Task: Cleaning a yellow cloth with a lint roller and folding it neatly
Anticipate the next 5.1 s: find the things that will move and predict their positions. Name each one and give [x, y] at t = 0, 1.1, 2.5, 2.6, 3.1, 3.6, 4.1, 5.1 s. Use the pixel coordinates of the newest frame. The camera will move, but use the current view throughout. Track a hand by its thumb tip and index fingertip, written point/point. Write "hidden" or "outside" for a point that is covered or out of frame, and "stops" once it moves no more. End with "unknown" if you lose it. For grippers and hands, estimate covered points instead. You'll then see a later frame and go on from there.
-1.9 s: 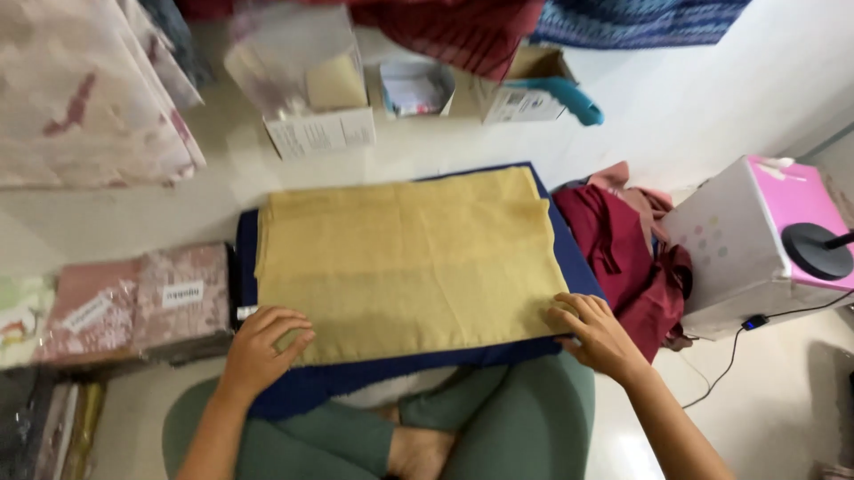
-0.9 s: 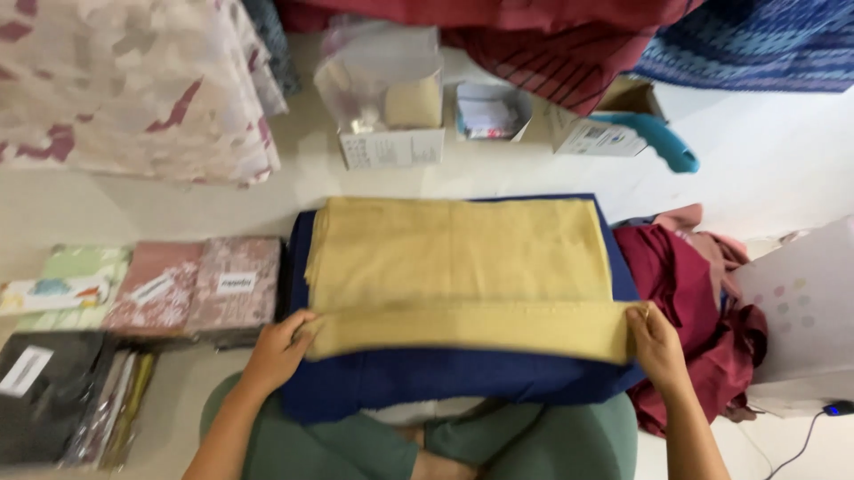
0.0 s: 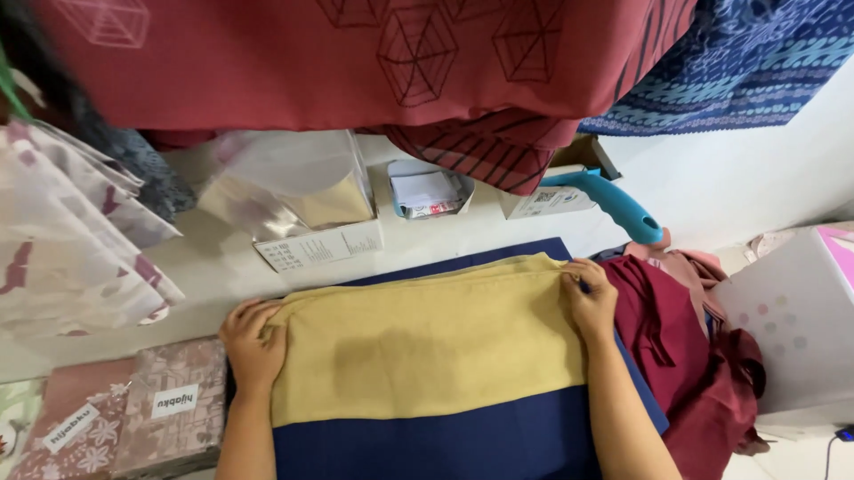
yellow cloth: [430, 347] [431, 346] [434, 346] [441, 345] [441, 344] [437, 335] [432, 331] [431, 364]
left hand: [282, 323]/[282, 314] [307, 330]/[306, 315] [286, 313]/[278, 312] [283, 315]/[274, 313] [283, 312]/[273, 302] [267, 317]/[267, 306] [230, 339]/[229, 334] [288, 366]/[290, 357]
right hand: [561, 279]/[561, 278] [547, 293]/[545, 287] [548, 270]/[556, 273] [547, 267]/[555, 271] [550, 267]/[558, 265] [566, 276]/[569, 267] [615, 290]/[615, 283] [550, 332]/[560, 332]

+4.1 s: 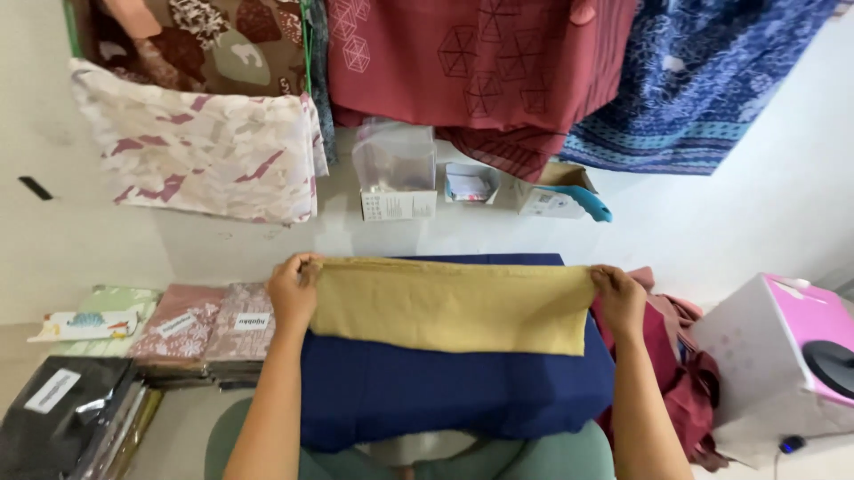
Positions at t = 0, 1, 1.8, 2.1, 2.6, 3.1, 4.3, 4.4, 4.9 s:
yellow cloth: [451, 307] [446, 341] [467, 455] outside [462, 470] [456, 369] [459, 361] stops
left hand: [317, 267]/[317, 262] [344, 306]/[345, 301] [317, 407]/[316, 403] [318, 461]/[318, 447] [301, 440]/[309, 427] [320, 261]/[320, 259] [309, 402]/[299, 413] [318, 409]/[304, 425] [321, 424]/[313, 427]
right hand: [592, 273]/[593, 270] [544, 312]/[552, 315] [611, 406]/[610, 404] [591, 436]/[593, 430] [637, 428]/[642, 416] [613, 256]/[610, 262] [589, 394]/[600, 408] [586, 390]/[598, 397] [619, 391]/[627, 390]

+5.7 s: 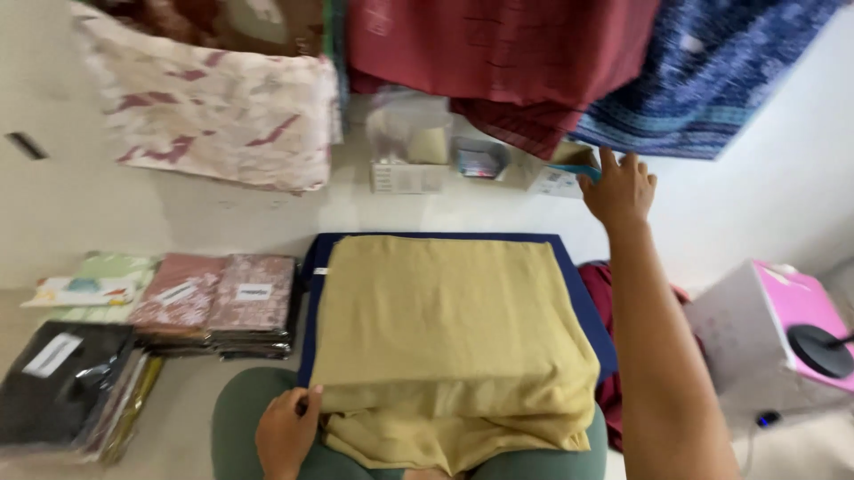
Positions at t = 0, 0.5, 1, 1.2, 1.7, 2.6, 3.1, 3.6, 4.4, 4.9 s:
yellow cloth: [454, 347] [451, 346] [456, 324] stops
blue-handled lint roller: [580, 171] [468, 307] [341, 273] [337, 261] [449, 358] [469, 380] [423, 252] [499, 365] [510, 365] [507, 250]
left hand: [317, 392]/[309, 405] [307, 360]/[296, 356] [343, 322]/[321, 307] [345, 326]/[329, 312] [357, 332]/[335, 315] [373, 298]/[361, 275] [371, 299]/[358, 277] [375, 301]/[363, 277] stops
right hand: [585, 178]/[602, 156] [502, 337]/[503, 324] [356, 293]/[352, 275] [352, 284]/[349, 263] [462, 396]/[460, 368] [483, 415]/[485, 386] [428, 279]/[434, 260] [507, 407]/[514, 376] [520, 406]/[529, 377] [512, 275]/[519, 257]

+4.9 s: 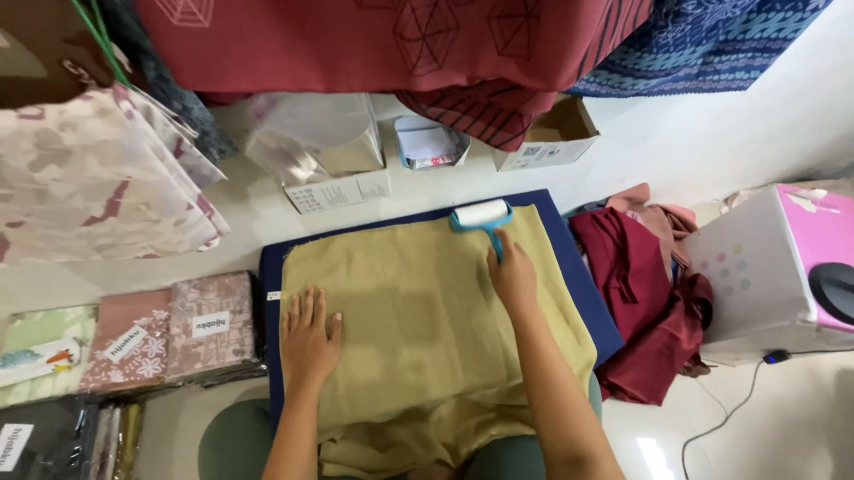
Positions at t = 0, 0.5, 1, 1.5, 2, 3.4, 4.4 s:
blue-handled lint roller: [484, 223] [547, 367] [523, 213] [590, 348] [362, 372] [583, 134] [575, 144]
left hand: [337, 318]/[318, 291] [340, 320]/[321, 293] [337, 319]/[318, 291] [341, 314]/[319, 288] [320, 339]/[312, 316] [307, 359]/[293, 334] [295, 452]/[286, 448]
right hand: [493, 256]/[499, 234] [563, 407]/[572, 379] [532, 247]/[540, 225] [598, 396]/[611, 366] [403, 378]/[386, 361] [592, 167]/[597, 139] [587, 364]/[586, 364]

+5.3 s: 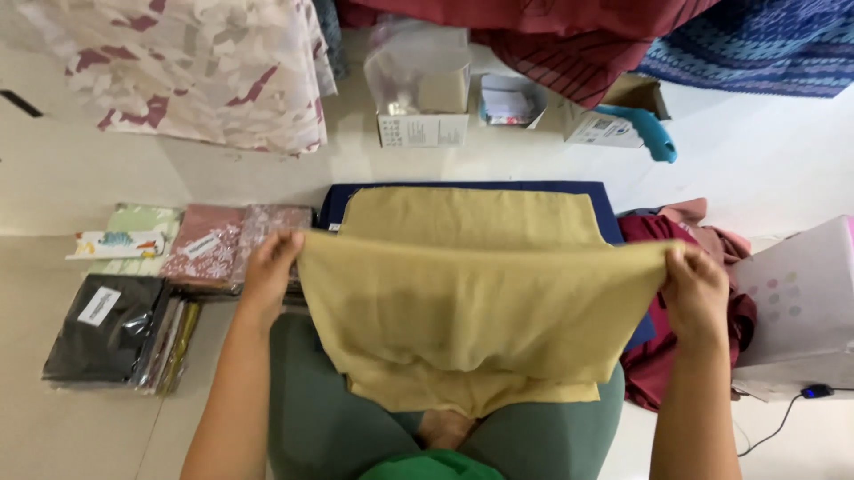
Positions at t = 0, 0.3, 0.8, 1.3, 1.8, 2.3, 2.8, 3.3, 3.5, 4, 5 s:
yellow cloth: [474, 300] [466, 294] [459, 287] [462, 291] [459, 286] [469, 287] stops
blue-handled lint roller: [638, 123] [638, 123] [638, 123] [638, 123] [638, 123] [638, 123] [638, 123] [612, 111] [644, 106] [386, 267] [430, 224]
left hand: [298, 241]/[305, 237] [324, 178]/[324, 180] [347, 199]/[342, 203] [349, 196]/[336, 195] [324, 320]/[311, 326] [337, 329]/[330, 328] [336, 327]/[316, 316] [358, 278]/[349, 260] [354, 271]/[351, 262] [334, 269]/[332, 258] [355, 278]/[344, 263]
right hand: [675, 252]/[670, 250] [637, 185]/[635, 192] [585, 197]/[586, 205] [592, 204]/[604, 205] [588, 335]/[595, 345] [632, 325]/[621, 333] [634, 321]/[642, 324] [620, 122]/[637, 104] [641, 152]/[656, 127] [408, 294]/[401, 271] [440, 255]/[439, 232]

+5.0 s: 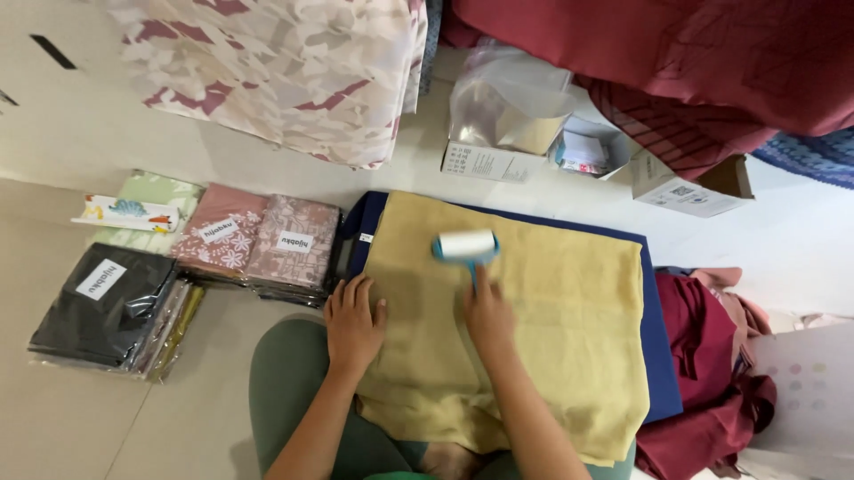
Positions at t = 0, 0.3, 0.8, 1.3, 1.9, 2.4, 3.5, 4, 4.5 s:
blue-handled lint roller: [468, 255] [468, 246] [529, 329] [529, 298] [580, 271] [593, 399] [645, 423] [776, 209] [717, 212]
left hand: [381, 300]/[371, 281] [381, 301]/[371, 281] [383, 304]/[370, 282] [383, 305]/[372, 281] [418, 318]/[408, 280] [415, 321]/[407, 280] [410, 318]/[401, 279] [407, 266]/[395, 232] [403, 313]/[386, 282]
right hand: [472, 289]/[477, 266] [470, 283]/[478, 259] [529, 376]/[542, 347] [526, 345]/[540, 316] [571, 306]/[586, 284] [584, 451]/[605, 422] [627, 470]/[656, 442] [740, 258]/[775, 232] [750, 228]/[745, 208]

